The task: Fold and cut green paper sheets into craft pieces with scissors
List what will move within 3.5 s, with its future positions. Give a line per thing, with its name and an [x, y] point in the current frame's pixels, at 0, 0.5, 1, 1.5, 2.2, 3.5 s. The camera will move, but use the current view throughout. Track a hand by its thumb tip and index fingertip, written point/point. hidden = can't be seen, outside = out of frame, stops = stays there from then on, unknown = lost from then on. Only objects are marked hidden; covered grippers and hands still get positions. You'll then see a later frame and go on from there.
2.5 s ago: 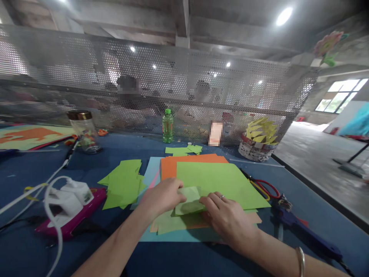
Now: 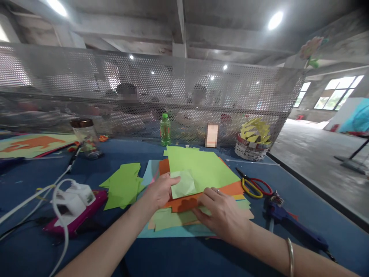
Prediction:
small pale green paper square: [183, 184] [185, 184] [186, 184] [185, 184] [184, 188] [184, 191]
right hand: [197, 207]/[201, 209] [198, 187]/[197, 198] [197, 192]/[195, 199] [196, 192]/[194, 200] [195, 194]/[193, 203] [196, 194]/[196, 205]

